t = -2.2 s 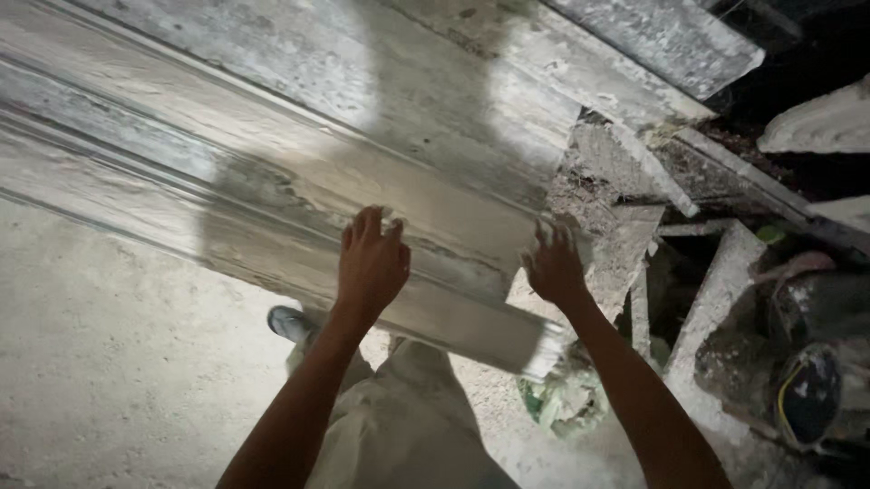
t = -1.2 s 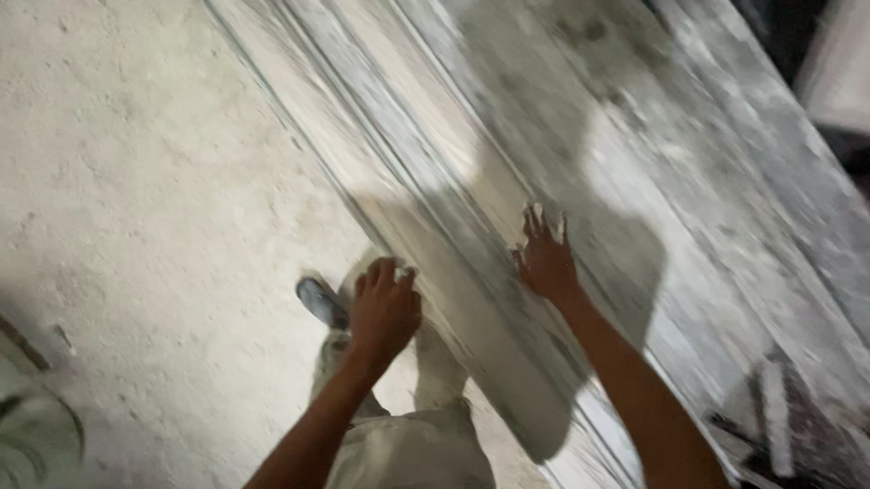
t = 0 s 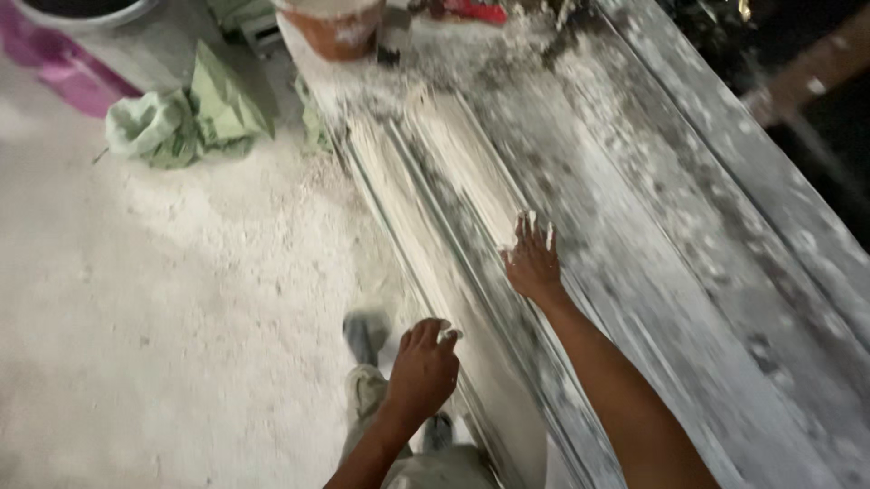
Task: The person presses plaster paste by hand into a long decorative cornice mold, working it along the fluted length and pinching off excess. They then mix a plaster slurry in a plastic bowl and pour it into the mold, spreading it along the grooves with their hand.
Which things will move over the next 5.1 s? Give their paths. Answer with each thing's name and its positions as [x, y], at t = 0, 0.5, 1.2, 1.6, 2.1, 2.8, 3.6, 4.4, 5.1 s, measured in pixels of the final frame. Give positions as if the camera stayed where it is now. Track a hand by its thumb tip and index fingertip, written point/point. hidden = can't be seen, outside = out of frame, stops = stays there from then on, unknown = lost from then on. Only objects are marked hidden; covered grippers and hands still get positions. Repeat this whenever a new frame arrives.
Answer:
left hand: [448, 354]/[455, 334] [391, 205]/[398, 192] [440, 172]/[446, 158] [454, 179]/[457, 167] [452, 171]/[458, 156] [462, 173]/[469, 155] [416, 154]/[413, 138] [459, 208]/[470, 179] [599, 404]/[610, 368]
right hand: [499, 249]/[519, 213] [432, 128]/[450, 97] [501, 137]/[513, 137] [504, 193]/[515, 192] [491, 248]/[508, 223] [476, 208]/[502, 192] [441, 176]/[470, 150] [594, 408]/[617, 403] [712, 487]/[699, 482]

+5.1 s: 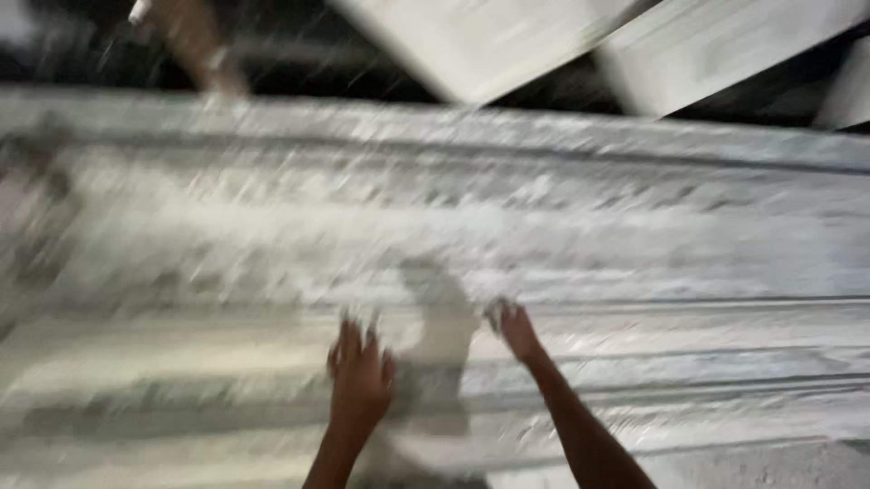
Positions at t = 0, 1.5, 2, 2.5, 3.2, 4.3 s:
bent wire hanging loop: hidden outside outside outside [431, 307] [36, 316]
bent wire hanging loop: hidden outside outside outside [401, 320] outside
left hand: [388, 353]/[370, 324] [486, 314]/[481, 274] [492, 313]/[488, 272] [494, 320]/[492, 279] [405, 342]/[393, 322] outside
right hand: [491, 296]/[486, 300] outside outside outside [434, 314]/[428, 309] [40, 305]/[35, 309]

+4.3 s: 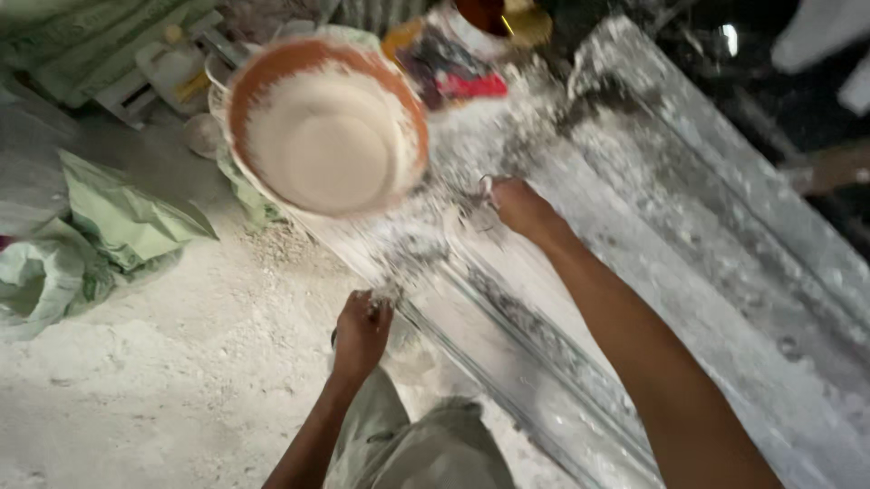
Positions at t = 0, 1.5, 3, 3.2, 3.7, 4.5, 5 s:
bent wire hanging loop: [481, 201] [464, 202] stops
bent wire hanging loop: [379, 299] [416, 266] [415, 278] [411, 279] [409, 279] [402, 259] [402, 259]
left hand: [387, 304]/[375, 297] [420, 269]/[412, 253] [402, 277]/[400, 265] [386, 270]/[384, 250] [400, 323]/[408, 315] [436, 325]/[431, 309] [436, 304]/[423, 273]
right hand: [493, 198]/[484, 196] [405, 309]/[427, 270] [446, 294]/[458, 296] [437, 291]/[450, 292] [445, 303]/[454, 303] [546, 362]/[553, 354] [458, 291]/[455, 281]

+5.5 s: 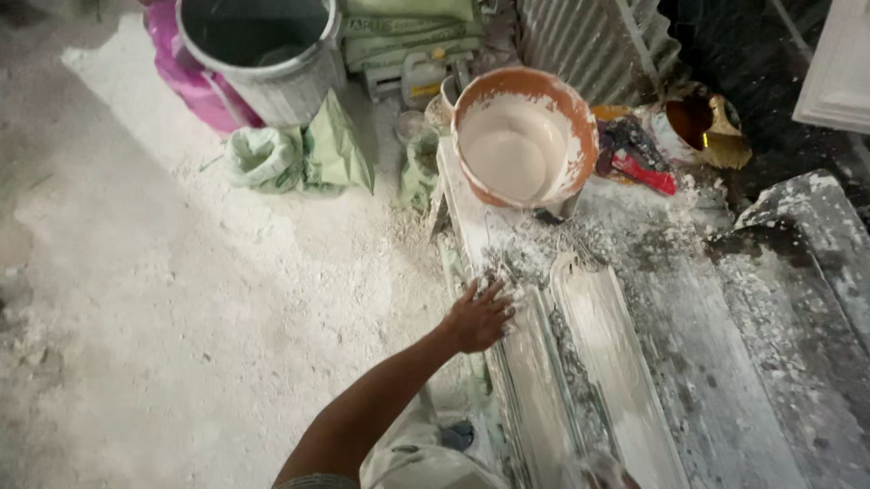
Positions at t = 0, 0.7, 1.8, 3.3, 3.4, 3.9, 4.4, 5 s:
bent wire hanging loop: [582, 261] [582, 261] [582, 261] [582, 261] [582, 261] [582, 261] [586, 268] [581, 280]
left hand: [510, 335]/[513, 312] [509, 363]/[513, 338] [505, 349]/[512, 329] [495, 325]/[507, 309] [493, 321]/[503, 305] [522, 411]/[539, 384] [583, 265]/[592, 255] [568, 276]/[566, 276]
right hand: [577, 426]/[588, 425] [560, 333]/[584, 319] [543, 324]/[553, 308] [526, 466]/[535, 481] outside outside [708, 388]/[686, 372] [584, 292]/[591, 292]

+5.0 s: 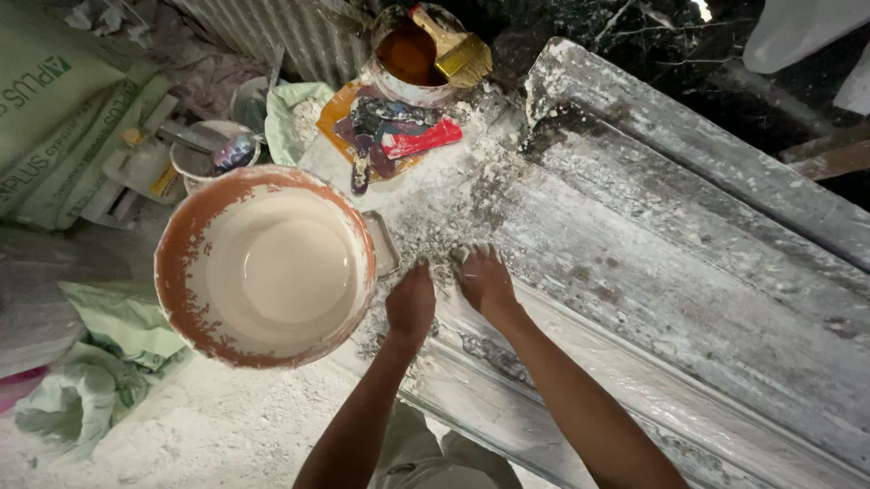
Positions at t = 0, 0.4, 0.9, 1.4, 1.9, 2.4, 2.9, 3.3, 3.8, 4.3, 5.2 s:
left hand: [426, 267]/[425, 264] [431, 284]/[426, 270] [439, 287]/[433, 277] [430, 278]/[421, 266] [438, 265]/[432, 255] [436, 261]/[421, 251] [452, 310]/[453, 305] [458, 325]/[466, 296] [473, 307]/[464, 284] [495, 324]/[486, 299] [475, 316]/[469, 290]
right hand: [451, 262]/[457, 250] [463, 272]/[462, 267] [438, 293]/[451, 253] [432, 285]/[451, 277] [482, 271]/[502, 259] [475, 279]/[485, 271] [477, 282]/[483, 271] [475, 283]/[489, 278] [550, 332]/[561, 317] [537, 330]/[534, 297] [549, 358]/[570, 340]

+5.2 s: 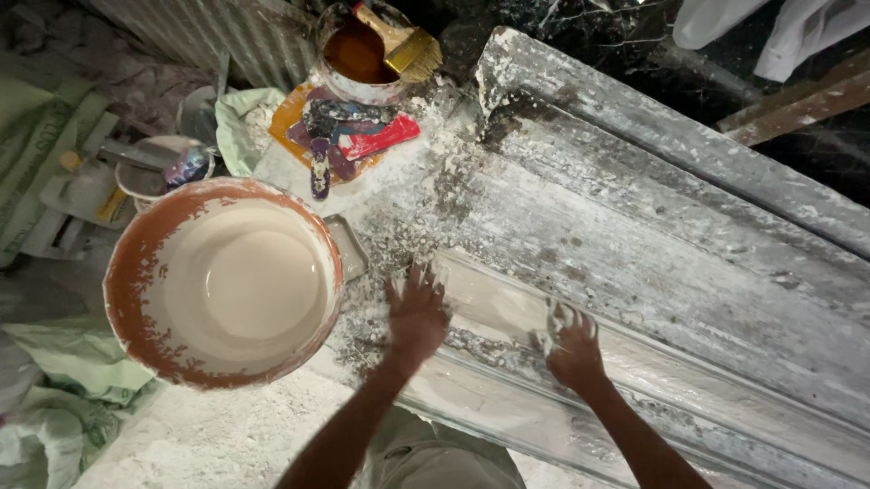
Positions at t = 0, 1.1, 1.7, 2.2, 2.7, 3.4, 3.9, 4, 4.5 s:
left hand: [448, 308]/[439, 282] [438, 301]/[432, 276] [408, 367]/[381, 334] [391, 437]/[362, 415] [429, 345]/[412, 322] [438, 295]/[434, 275] [414, 301]/[401, 271] [425, 297]/[415, 266] [452, 283]/[433, 259]
right hand: [524, 339]/[542, 319] [554, 345]/[566, 346] [427, 296]/[415, 259] [416, 195]/[410, 202] [430, 269]/[430, 242] [462, 294]/[457, 273] [419, 290]/[414, 257] [422, 298]/[420, 255] [600, 346]/[614, 319]

